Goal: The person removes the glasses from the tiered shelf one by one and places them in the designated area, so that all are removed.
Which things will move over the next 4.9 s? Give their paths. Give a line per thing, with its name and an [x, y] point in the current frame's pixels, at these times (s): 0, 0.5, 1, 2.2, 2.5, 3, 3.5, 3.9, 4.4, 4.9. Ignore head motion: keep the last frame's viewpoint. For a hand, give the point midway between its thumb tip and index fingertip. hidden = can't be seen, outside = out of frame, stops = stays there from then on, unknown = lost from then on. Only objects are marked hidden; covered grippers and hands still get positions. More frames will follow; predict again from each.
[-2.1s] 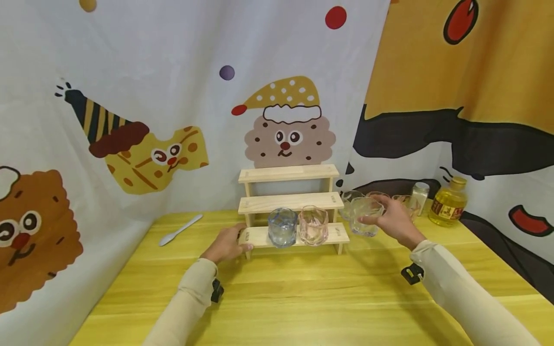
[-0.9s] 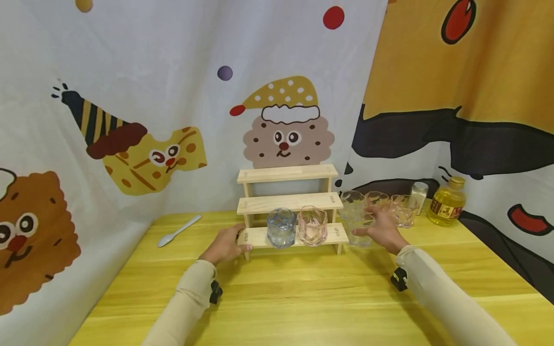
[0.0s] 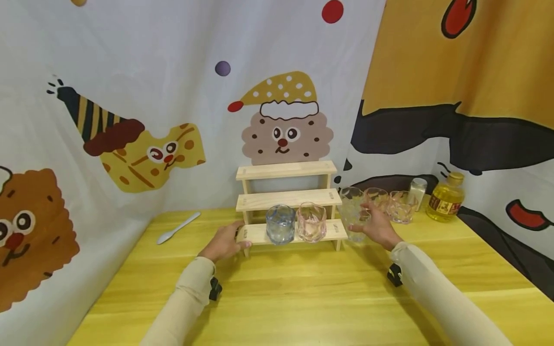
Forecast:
pink glass: [311, 222] [311, 222] [311, 222] [311, 222] [311, 221] [311, 222] [311, 223] [315, 224] [333, 226] [359, 227]
right hand: [357, 212] [360, 209] [361, 206] [309, 215] [309, 215] [310, 215] [310, 216] [313, 216] [333, 217] [358, 217]

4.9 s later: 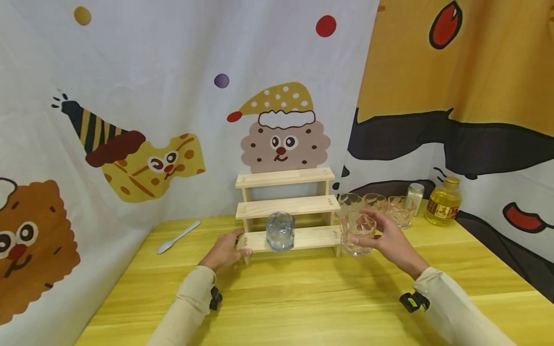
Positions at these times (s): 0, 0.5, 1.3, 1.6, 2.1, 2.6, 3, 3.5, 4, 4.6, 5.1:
pink glass: [358, 233] [380, 228] [398, 229] [395, 229] [389, 227] [384, 227] stops
right hand: [357, 222] [379, 218] [400, 221] [397, 221] [390, 220] [386, 221] [383, 221] [384, 218] [365, 206] [313, 218] [290, 226]

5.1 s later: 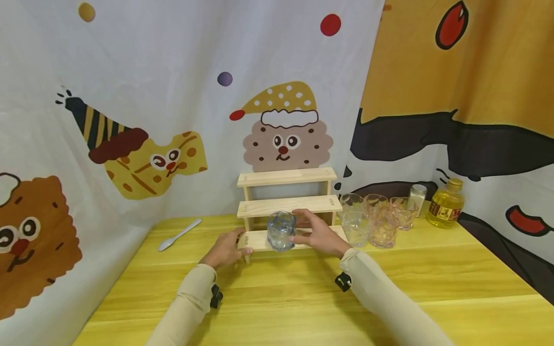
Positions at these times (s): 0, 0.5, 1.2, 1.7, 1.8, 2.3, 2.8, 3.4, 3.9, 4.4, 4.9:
blue-grey glass: [280, 231] [281, 231] [281, 231] [284, 233] [286, 233] [298, 233] [311, 229] [328, 224] [345, 223] [361, 222] [382, 218]
right hand: [291, 225] [282, 224] [279, 224] [282, 225] [284, 225] [295, 224] [310, 221] [328, 216] [345, 215] [363, 213] [383, 207]

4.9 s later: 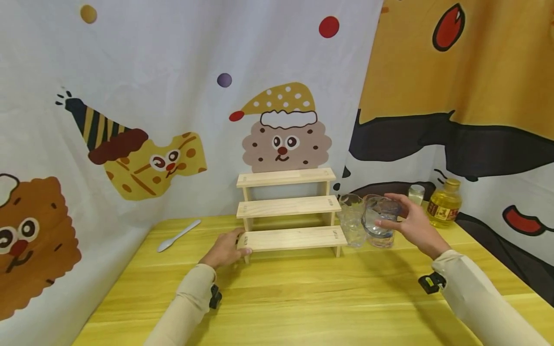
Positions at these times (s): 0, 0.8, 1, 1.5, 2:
blue-grey glass: [381, 218] [415, 217] [418, 219] [415, 226] [413, 231]
right hand: [381, 207] [420, 205] [424, 208] [420, 215] [416, 221]

